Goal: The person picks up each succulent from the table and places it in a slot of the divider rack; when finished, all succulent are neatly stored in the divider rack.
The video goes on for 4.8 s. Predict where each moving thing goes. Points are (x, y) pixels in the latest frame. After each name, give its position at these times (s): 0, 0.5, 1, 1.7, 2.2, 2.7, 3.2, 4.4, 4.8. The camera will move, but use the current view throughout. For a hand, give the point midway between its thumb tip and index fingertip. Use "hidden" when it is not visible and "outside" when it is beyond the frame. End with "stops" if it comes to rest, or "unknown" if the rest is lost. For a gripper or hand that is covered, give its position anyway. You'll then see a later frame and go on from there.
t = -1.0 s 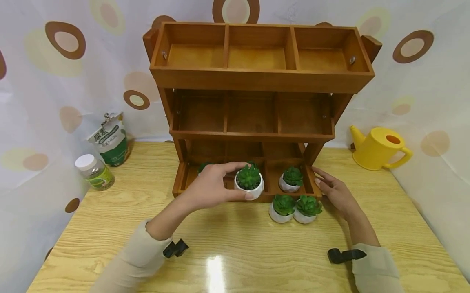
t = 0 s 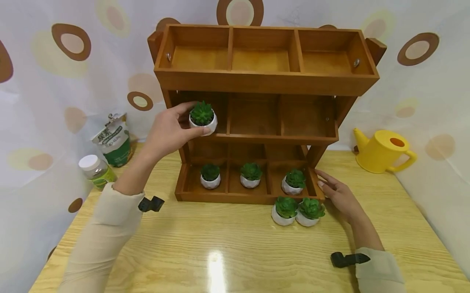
left hand: (211, 119) (211, 115) (213, 119) (210, 119) (206, 122) (229, 169) (247, 191) (269, 204) (278, 207)

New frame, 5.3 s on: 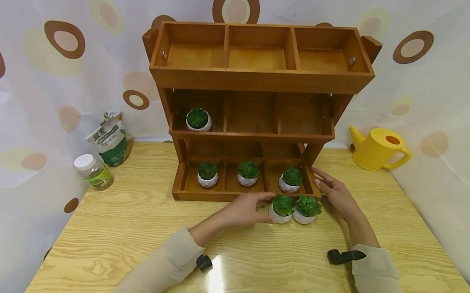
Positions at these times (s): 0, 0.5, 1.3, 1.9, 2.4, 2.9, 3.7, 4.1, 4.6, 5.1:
broad-leaved green succulent in white pot: (282, 208) (282, 208) (282, 209) (284, 211) (286, 213) (283, 214) (270, 195) (265, 170) (259, 132) (258, 115)
left hand: (281, 204) (283, 203) (281, 204) (286, 206) (290, 209) (288, 211) (274, 191) (270, 168) (264, 132) (263, 115)

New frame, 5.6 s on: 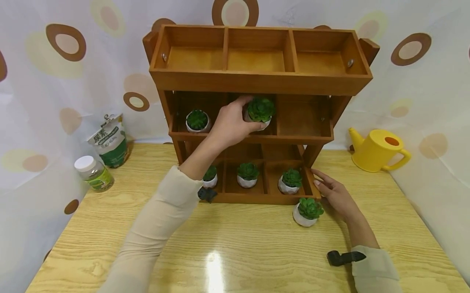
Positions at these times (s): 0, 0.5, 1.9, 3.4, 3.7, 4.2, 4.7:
broad-leaved green succulent in white pot: (259, 113) (259, 115) (255, 122) stops
left hand: (264, 112) (264, 115) (267, 116) (296, 202) (298, 212) (301, 213) (304, 210)

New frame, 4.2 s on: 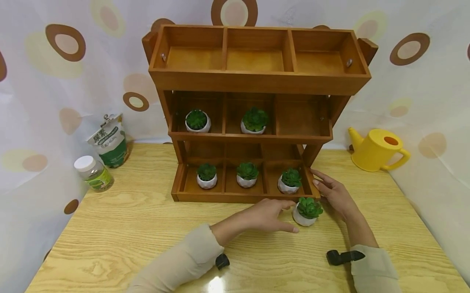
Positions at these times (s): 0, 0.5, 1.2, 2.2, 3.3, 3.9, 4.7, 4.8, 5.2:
leafy green rosette succulent in white pot: (308, 211) (308, 211) (308, 212) (311, 215) (308, 207) (303, 189) (302, 161) (303, 157) (306, 140)
left hand: (300, 213) (303, 209) (305, 207) (313, 210) (310, 203) (305, 186) (303, 159) (304, 156) (307, 139)

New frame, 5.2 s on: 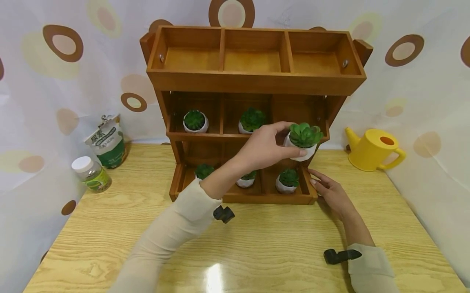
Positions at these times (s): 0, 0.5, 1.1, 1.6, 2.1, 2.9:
leafy green rosette succulent in white pot: (303, 140) (309, 131) (313, 120) (314, 116) (311, 116) (309, 121)
left hand: (304, 139) (309, 130) (314, 120) (316, 116) (312, 118) (307, 120)

